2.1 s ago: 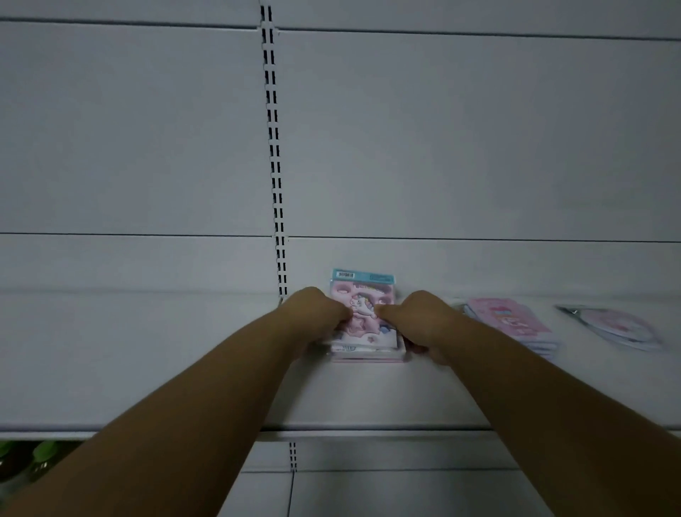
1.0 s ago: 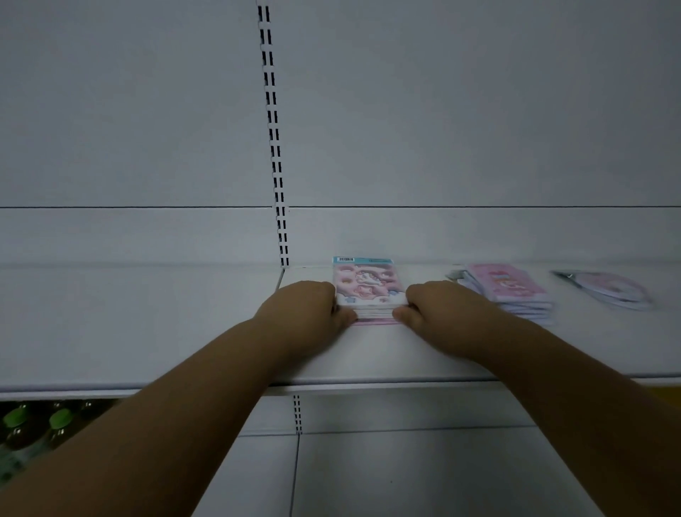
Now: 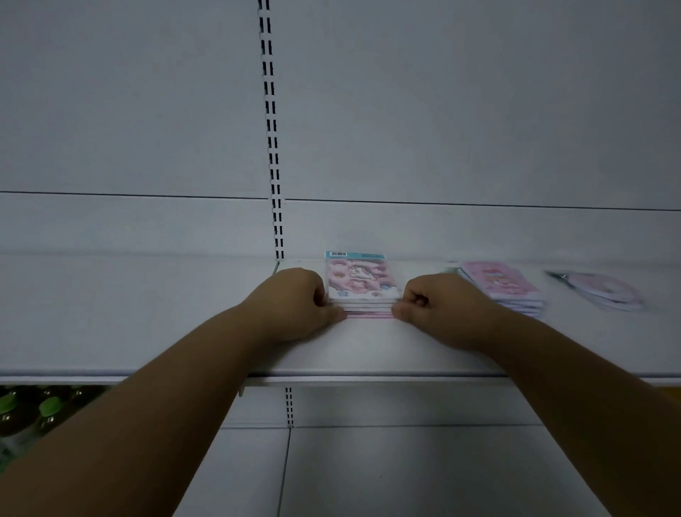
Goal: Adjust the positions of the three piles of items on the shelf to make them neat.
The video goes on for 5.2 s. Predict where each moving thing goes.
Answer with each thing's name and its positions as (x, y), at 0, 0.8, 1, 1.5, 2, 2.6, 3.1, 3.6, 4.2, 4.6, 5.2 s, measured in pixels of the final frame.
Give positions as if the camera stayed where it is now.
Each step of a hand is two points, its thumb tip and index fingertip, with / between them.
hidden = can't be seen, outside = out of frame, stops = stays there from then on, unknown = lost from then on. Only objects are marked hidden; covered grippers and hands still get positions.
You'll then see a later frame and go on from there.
stack of small pink spiral notepads: (500, 286) (500, 286) (500, 286) (503, 288) (505, 291) (502, 288) (517, 264) (513, 270) (492, 288) (489, 292) (507, 290)
left hand: (344, 306)/(315, 310) (339, 300)/(318, 307) (343, 301)/(319, 308) (397, 273)/(371, 286) (483, 278)/(467, 282) (496, 284)/(483, 277) (521, 279)/(511, 244) (516, 271)/(504, 228) (477, 278)/(463, 284) (476, 269)/(453, 284) (499, 307)/(472, 308)
right hand: (393, 304)/(415, 314) (394, 300)/(411, 313) (395, 299)/(409, 312) (454, 251)/(469, 273) (499, 270)/(527, 284) (501, 270)/(508, 285) (510, 257)/(511, 238) (524, 257)/(514, 230) (500, 270)/(505, 282) (497, 257)/(515, 287) (526, 303)/(545, 310)

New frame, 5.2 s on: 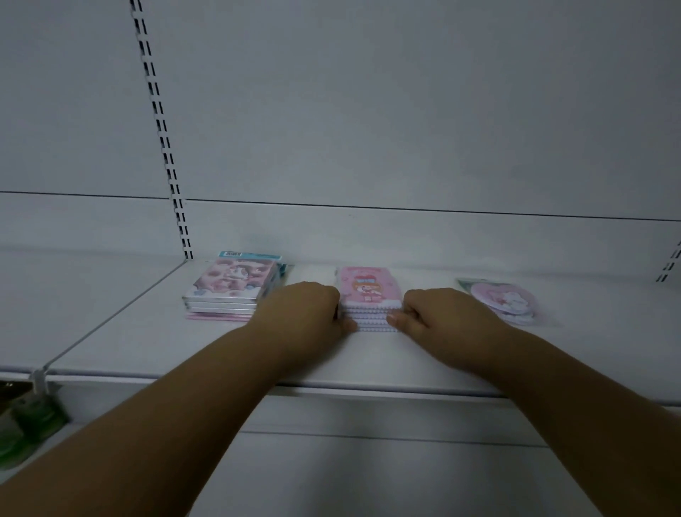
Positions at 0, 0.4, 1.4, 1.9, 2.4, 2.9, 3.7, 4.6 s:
left hand: (359, 314)/(331, 313) (352, 309)/(331, 312) (342, 299)/(327, 309) (343, 296)/(329, 310) (344, 304)/(330, 312) (358, 296)/(337, 307) (503, 311)/(494, 292) (507, 311)/(493, 289)
right hand: (388, 310)/(408, 319) (387, 315)/(411, 324) (394, 310)/(407, 320) (398, 302)/(407, 318) (392, 314)/(408, 323) (410, 312)/(424, 322) (531, 324)/(526, 304) (533, 306)/(532, 294)

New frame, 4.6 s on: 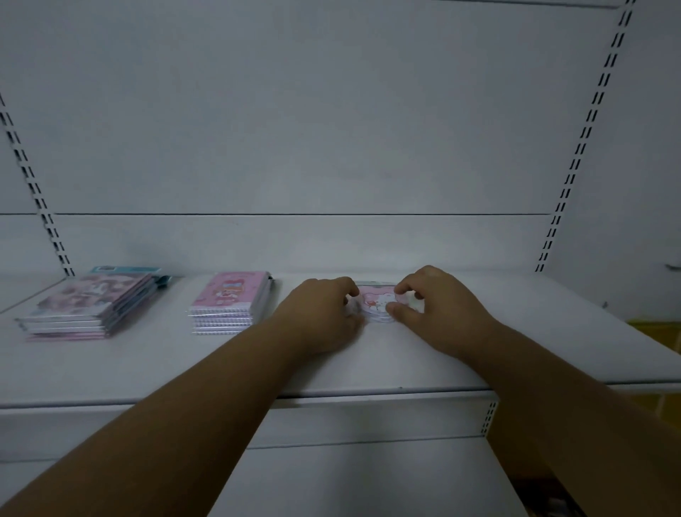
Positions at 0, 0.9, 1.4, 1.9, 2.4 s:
stack of pink notebooks with blue header tags: (92, 303) (92, 303) (96, 302) (87, 302) (72, 303)
pile of round pink packaged pads: (377, 301) (362, 301) stops
left hand: (365, 310)/(359, 288) (40, 286)/(43, 290) (51, 291)/(68, 297) (37, 335)/(37, 331) (39, 328)/(34, 322)
right hand: (386, 303)/(393, 292) (128, 277)/(114, 295) (132, 284)/(124, 292) (121, 296)/(138, 299) (84, 315)/(114, 330)

